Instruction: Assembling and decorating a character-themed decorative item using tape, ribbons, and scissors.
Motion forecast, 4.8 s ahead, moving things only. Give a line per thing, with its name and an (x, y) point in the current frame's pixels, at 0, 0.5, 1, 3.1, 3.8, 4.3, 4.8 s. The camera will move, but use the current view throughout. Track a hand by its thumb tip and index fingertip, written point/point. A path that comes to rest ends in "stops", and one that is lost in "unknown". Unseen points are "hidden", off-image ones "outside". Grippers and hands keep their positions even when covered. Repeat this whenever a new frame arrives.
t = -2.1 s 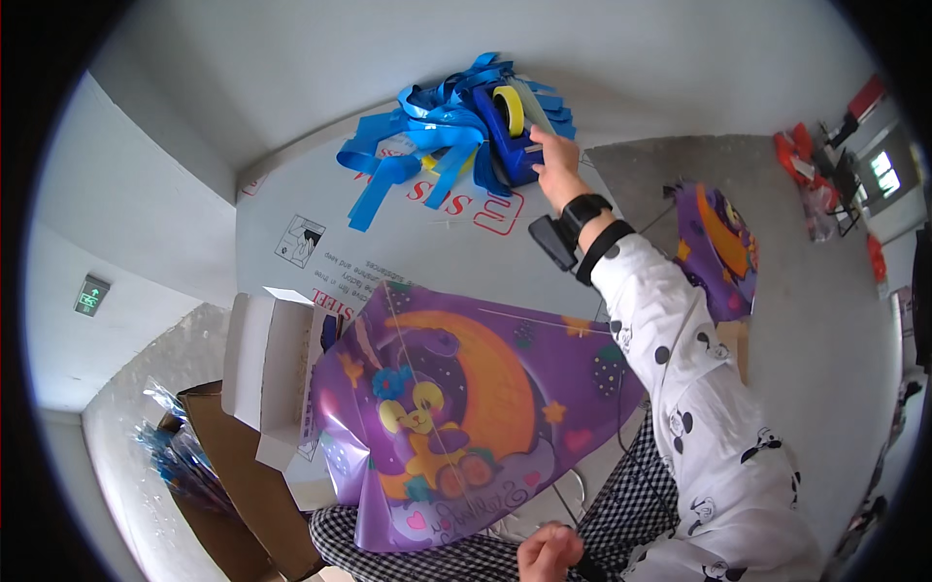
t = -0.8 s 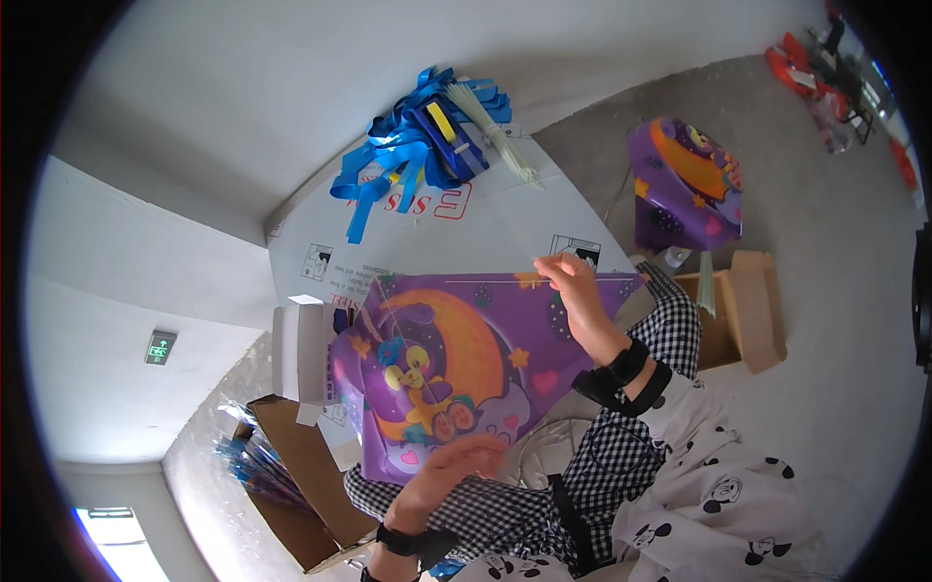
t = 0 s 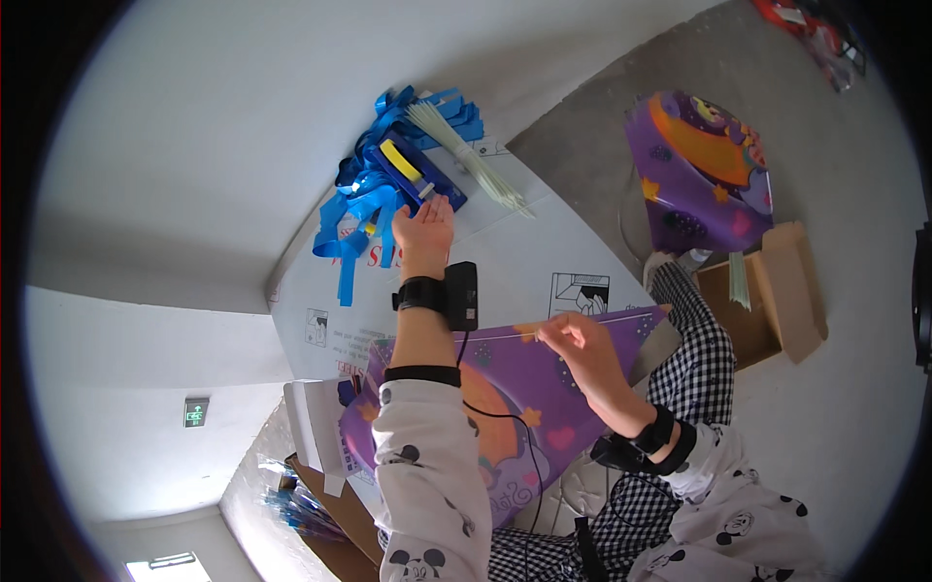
left hand: (403, 206)/(429, 201) (427, 189)/(433, 195) (347, 261)/(351, 256) (434, 336)/(431, 339) stops
right hand: (545, 335)/(544, 341) (573, 363)/(574, 370) (651, 369)/(647, 367) (645, 313)/(659, 305) stops

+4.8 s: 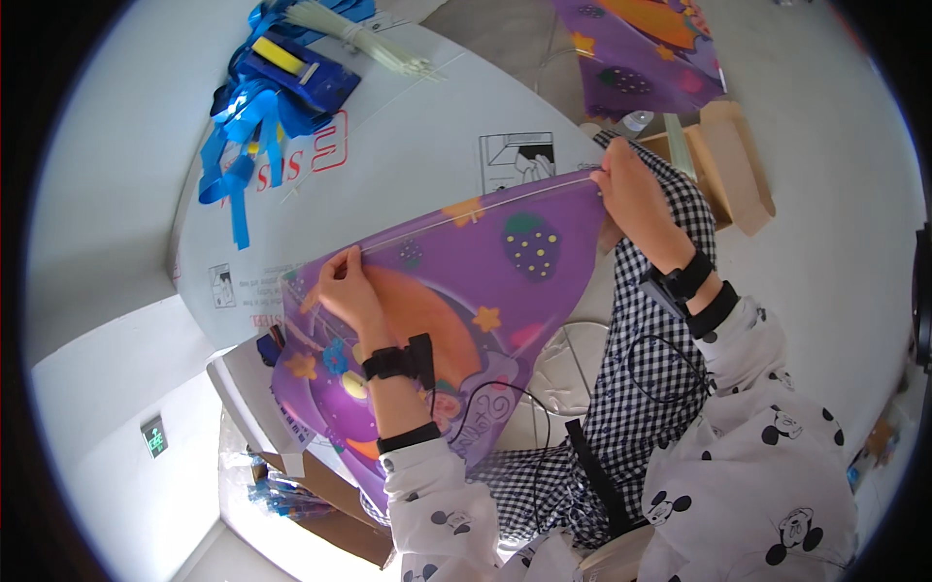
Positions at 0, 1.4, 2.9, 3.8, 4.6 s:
purple cartoon kite sheet: (440, 317) (411, 320) (408, 313) (373, 335) hidden
thin white kite rod: (481, 208) (491, 206) (484, 205) (410, 224) (410, 224)
left hand: (355, 247)/(347, 253) (475, 258)/(452, 214) (447, 220)/(447, 215) (406, 262)/(368, 241) unknown
right hand: (595, 173)/(611, 161) (539, 203)/(529, 183) (515, 195)/(514, 197) (315, 71)/(334, 54) (320, 54)/(328, 57)

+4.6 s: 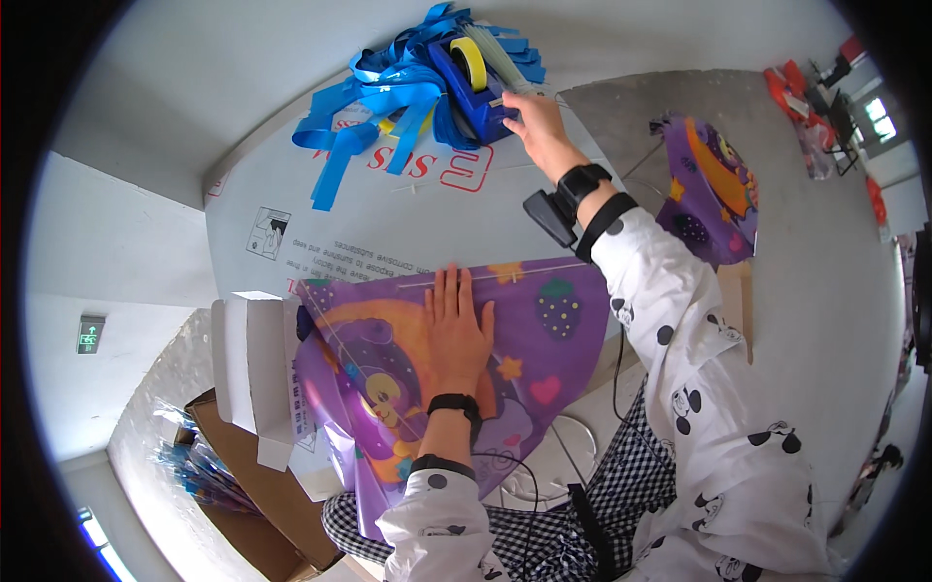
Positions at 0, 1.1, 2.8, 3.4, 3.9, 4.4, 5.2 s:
thin white kite rod: (510, 274) (510, 274) (521, 269) (522, 268) (529, 273) stops
right hand: (502, 89)/(501, 95) (631, 233)/(632, 227) (616, 257)/(624, 244) (623, 257)/(644, 244) (634, 236)/(616, 235) (647, 228)/(647, 225) (485, 73)/(491, 80)

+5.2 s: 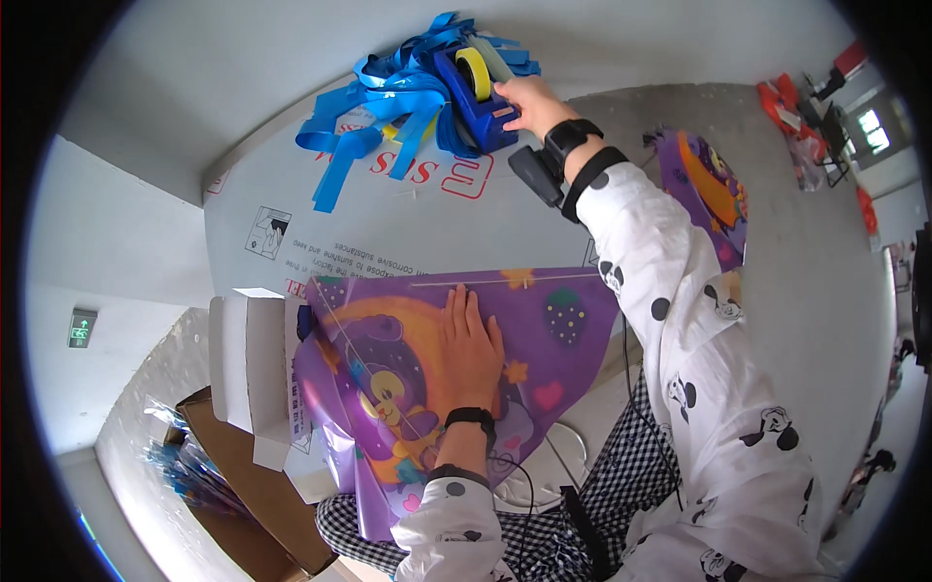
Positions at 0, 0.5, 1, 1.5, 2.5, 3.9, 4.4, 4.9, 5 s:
right hand: (488, 84)/(493, 90) (499, 113)/(500, 118) (510, 152)/(514, 152) (563, 274)/(578, 275) (551, 260)/(552, 263) (568, 274)/(574, 285) (588, 311)/(582, 291) (576, 293)/(561, 266) (564, 222)/(556, 201)

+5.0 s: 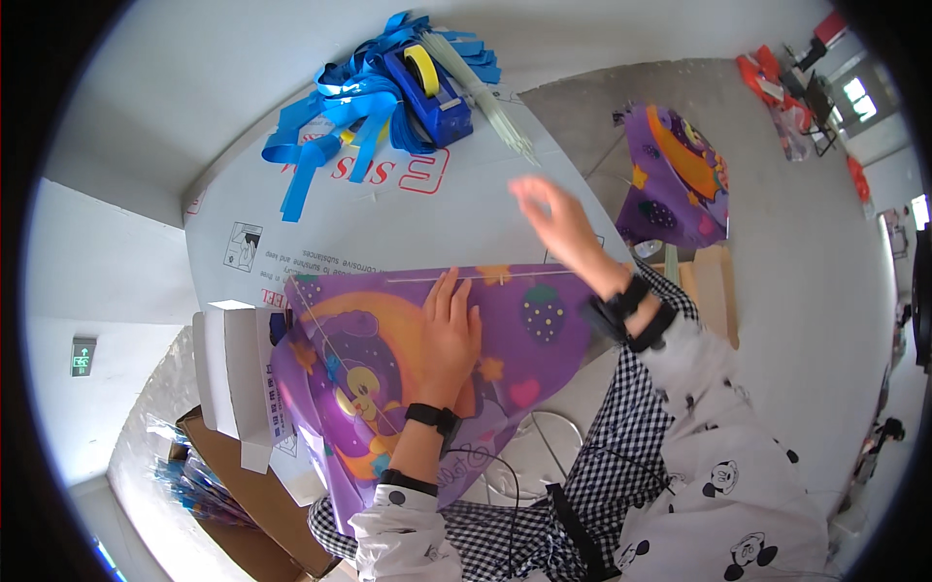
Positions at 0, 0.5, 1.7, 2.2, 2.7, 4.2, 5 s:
right hand: (522, 207)/(513, 187) (443, 84)/(446, 87) (488, 252)/(479, 250) (484, 267)/(465, 263) (478, 264)/(455, 261) (462, 272)/(448, 262) (496, 295)/(475, 264)

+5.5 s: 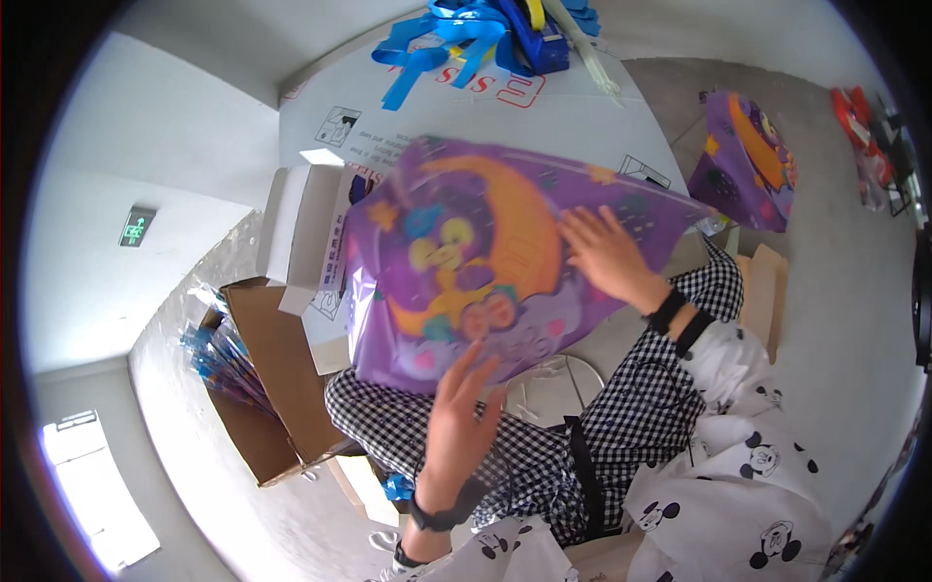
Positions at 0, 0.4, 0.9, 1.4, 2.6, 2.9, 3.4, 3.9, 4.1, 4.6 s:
purple cartoon kite sheet: (488, 262) (551, 242) (530, 243) (523, 250) stops
thin white kite rod: hidden hidden (519, 99) (520, 97) (428, 255) (401, 254) (383, 290) (380, 307) (396, 298) (382, 330)
small clear plastic connector: hidden hidden hidden hidden (383, 306) (372, 301) (370, 304) (381, 323) (385, 319) (383, 337)
left hand: (498, 389)/(494, 357) (477, 337)/(452, 296) (499, 308)/(485, 265) (397, 307)/(385, 281) (374, 309)/(382, 300) (361, 304)/(369, 296) (335, 321)/(342, 313) (350, 354)/(343, 355) (349, 347)/(344, 346) (359, 355)/(346, 348)
right hand: (572, 260)/(564, 225) (658, 216)/(655, 195) (577, 98)/(569, 90) (547, 85)/(544, 84) (388, 312)/(377, 303) (377, 305)/(368, 297) (374, 310)/(366, 297) (385, 330)/(372, 319) (389, 327)/(378, 316) (386, 347)/(373, 331)

